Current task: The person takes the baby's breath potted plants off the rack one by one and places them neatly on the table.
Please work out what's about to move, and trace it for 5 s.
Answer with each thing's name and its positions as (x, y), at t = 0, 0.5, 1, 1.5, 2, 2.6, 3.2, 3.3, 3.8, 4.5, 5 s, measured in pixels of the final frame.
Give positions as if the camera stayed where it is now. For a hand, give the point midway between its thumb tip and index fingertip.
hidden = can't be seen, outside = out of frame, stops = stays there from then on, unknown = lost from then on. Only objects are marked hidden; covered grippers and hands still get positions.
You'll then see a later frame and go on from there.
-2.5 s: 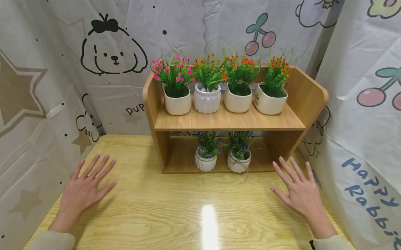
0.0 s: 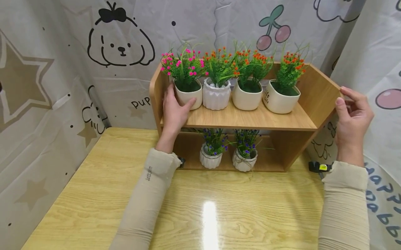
pink flowers in smooth cream pot: (187, 84) (188, 84) (188, 86) (188, 87) (187, 89) (183, 95) (172, 110) (168, 114) (135, 137) (117, 145) (116, 142)
left hand: (184, 91) (185, 91) (186, 93) (186, 94) (185, 96) (181, 105) (168, 120) (164, 124) (134, 148) (116, 154) (116, 150)

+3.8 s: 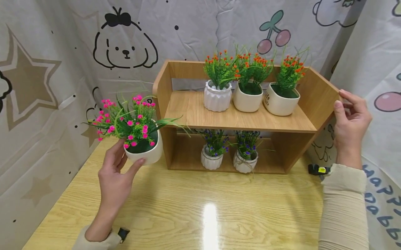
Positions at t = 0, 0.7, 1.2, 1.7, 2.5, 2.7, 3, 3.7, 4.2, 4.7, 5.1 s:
pink flowers in smooth cream pot: (139, 136) (120, 144) (119, 141) (135, 138) (144, 148) (144, 148) (143, 150) (142, 152) stops
left hand: (137, 148) (120, 154) (119, 150) (135, 145) (143, 153) (143, 154) (143, 157) (141, 157) (137, 154) (125, 126) (168, 110)

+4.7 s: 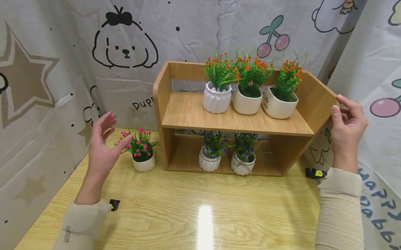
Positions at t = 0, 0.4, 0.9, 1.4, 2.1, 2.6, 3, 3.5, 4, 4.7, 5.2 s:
orange flowers in ribbed white pot: (218, 85) (218, 85) (218, 85) (219, 85) (219, 86) (218, 86) (217, 85) (208, 91) (198, 105) (173, 119) (139, 132)
left hand: (124, 125) (168, 111) (204, 92) (212, 90) (215, 94) (214, 95) (214, 93) (206, 101) (195, 115) (172, 129) (140, 141)

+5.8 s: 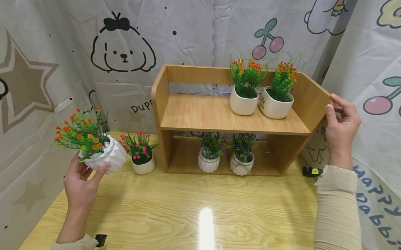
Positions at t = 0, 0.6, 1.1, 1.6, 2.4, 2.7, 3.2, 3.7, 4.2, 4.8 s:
orange flowers in ribbed white pot: (96, 145) (94, 146) (99, 148) (106, 149) (113, 152) stops
left hand: (101, 155) (98, 153) (103, 153) (108, 154) (112, 157) (113, 159) (113, 163) (113, 162) (98, 148) (140, 124)

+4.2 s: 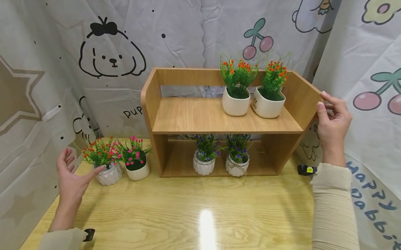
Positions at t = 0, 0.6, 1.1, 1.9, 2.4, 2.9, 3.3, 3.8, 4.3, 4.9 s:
orange flowers in cream Life pot: (237, 89) (237, 89) (237, 89) (238, 89) (238, 89) (234, 87) (229, 86) (226, 87) (225, 92) (214, 102)
left hand: (89, 155) (131, 129) (206, 104) (233, 94) (231, 93) (231, 90) (228, 92) (224, 94) (222, 99) (209, 109)

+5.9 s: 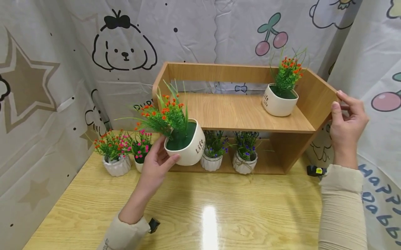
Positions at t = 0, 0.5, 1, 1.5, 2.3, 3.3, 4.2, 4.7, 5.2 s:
orange flowers in cream Life pot: (178, 133) (150, 143) (134, 152) (126, 156) (131, 166) (136, 176) (135, 179) stops
left hand: (176, 143) (149, 154) (135, 162) (127, 164) (130, 173) (135, 181) (131, 184) (127, 182) (124, 153)

